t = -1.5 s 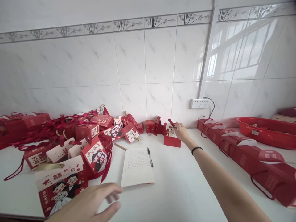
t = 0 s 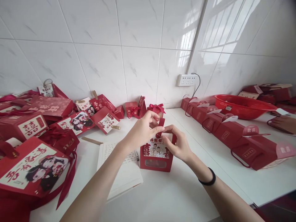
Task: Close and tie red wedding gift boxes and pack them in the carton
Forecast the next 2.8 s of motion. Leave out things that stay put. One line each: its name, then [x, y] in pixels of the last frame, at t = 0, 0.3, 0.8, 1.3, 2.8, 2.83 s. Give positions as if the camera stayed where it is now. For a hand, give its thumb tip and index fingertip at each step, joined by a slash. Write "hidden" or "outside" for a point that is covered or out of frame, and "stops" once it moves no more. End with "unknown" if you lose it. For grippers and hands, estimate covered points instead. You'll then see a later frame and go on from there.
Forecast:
red window gift box with red strap: [157, 153] [158, 153] [159, 154] [160, 154] [159, 127] [159, 128]
left hand: [163, 127]/[159, 120] [163, 127]/[165, 128] [157, 135]/[167, 122] [156, 133]/[166, 122] [149, 116]/[149, 114] [150, 117]/[150, 114]
right hand: [163, 135]/[163, 134] [165, 136]/[162, 135] [164, 134]/[163, 136] [165, 133]/[165, 137] [176, 119]/[160, 121] [174, 120]/[161, 121]

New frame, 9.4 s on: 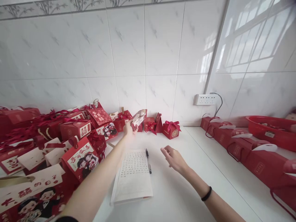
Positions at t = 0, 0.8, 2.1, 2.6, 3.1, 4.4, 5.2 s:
red window gift box with gold strap: [138, 120] [163, 148] [166, 171] [168, 165] [165, 170] [165, 172] [166, 173]
left hand: [133, 121]/[134, 121] [161, 127]/[160, 125] [151, 127]/[141, 111] [153, 128]/[158, 124] [154, 131]/[162, 123] [152, 142]/[163, 117] [154, 144]/[167, 118]
right hand: [162, 148]/[164, 152] [177, 128]/[171, 132] [173, 133]/[165, 134] [175, 128]/[168, 123] [171, 140]/[158, 136] [168, 140]/[163, 126] [166, 140]/[166, 147]

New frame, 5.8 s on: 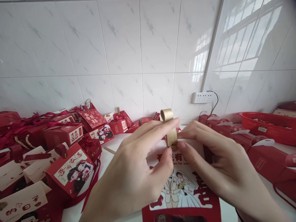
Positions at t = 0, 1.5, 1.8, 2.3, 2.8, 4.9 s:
red window gift box with gold strap: [179, 186] [181, 185] [183, 185] [177, 178] [179, 181] hidden
left hand: [166, 150]/[184, 119] [165, 145]/[180, 129] [167, 148]/[179, 129] [166, 142]/[174, 130] [167, 142]/[177, 126] unknown
right hand: [181, 145]/[178, 152] [182, 143]/[171, 144] [183, 144]/[178, 150] [180, 136]/[177, 144] [180, 140]/[176, 146] unknown

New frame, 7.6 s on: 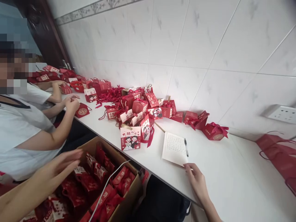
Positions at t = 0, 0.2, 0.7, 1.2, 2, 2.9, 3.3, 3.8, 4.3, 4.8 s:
red and pink gift box with cartoon bride and groom: [130, 139] [130, 139] [156, 139] [195, 176] [212, 164] [214, 151] [215, 151] [219, 150] [222, 157] [222, 156]
left hand: [94, 154]/[96, 146] [123, 133]/[119, 124] [155, 126]/[147, 116] [200, 162]/[199, 160] [217, 135]/[219, 131] [220, 123]/[221, 123] [222, 124]/[225, 122] [221, 132]/[232, 120] [223, 133]/[233, 120] [227, 133]/[233, 121]
right hand: [185, 165]/[183, 168] [188, 164]/[185, 167] [196, 162]/[191, 164] [210, 167]/[205, 163] [225, 145]/[222, 142] [223, 133]/[222, 131] [225, 134]/[225, 133] [230, 131]/[227, 133] [231, 131]/[227, 134] [232, 131]/[228, 136]

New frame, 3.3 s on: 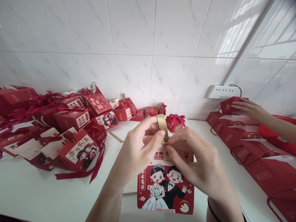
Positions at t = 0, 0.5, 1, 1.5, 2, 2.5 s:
red and pink gift box with cartoon bride and groom: [166, 181] [171, 173] [175, 188] [174, 187] [172, 180] [171, 183]
left hand: [164, 133]/[168, 129] [166, 146]/[175, 123] [167, 149]/[176, 123] [171, 149]/[176, 124] [170, 140]/[167, 138] [167, 144]/[178, 128]
right hand: [171, 148]/[170, 148] [177, 140]/[174, 144] [177, 141]/[174, 147] [177, 142]/[176, 150] [180, 139]/[179, 146] [177, 143]/[178, 148]

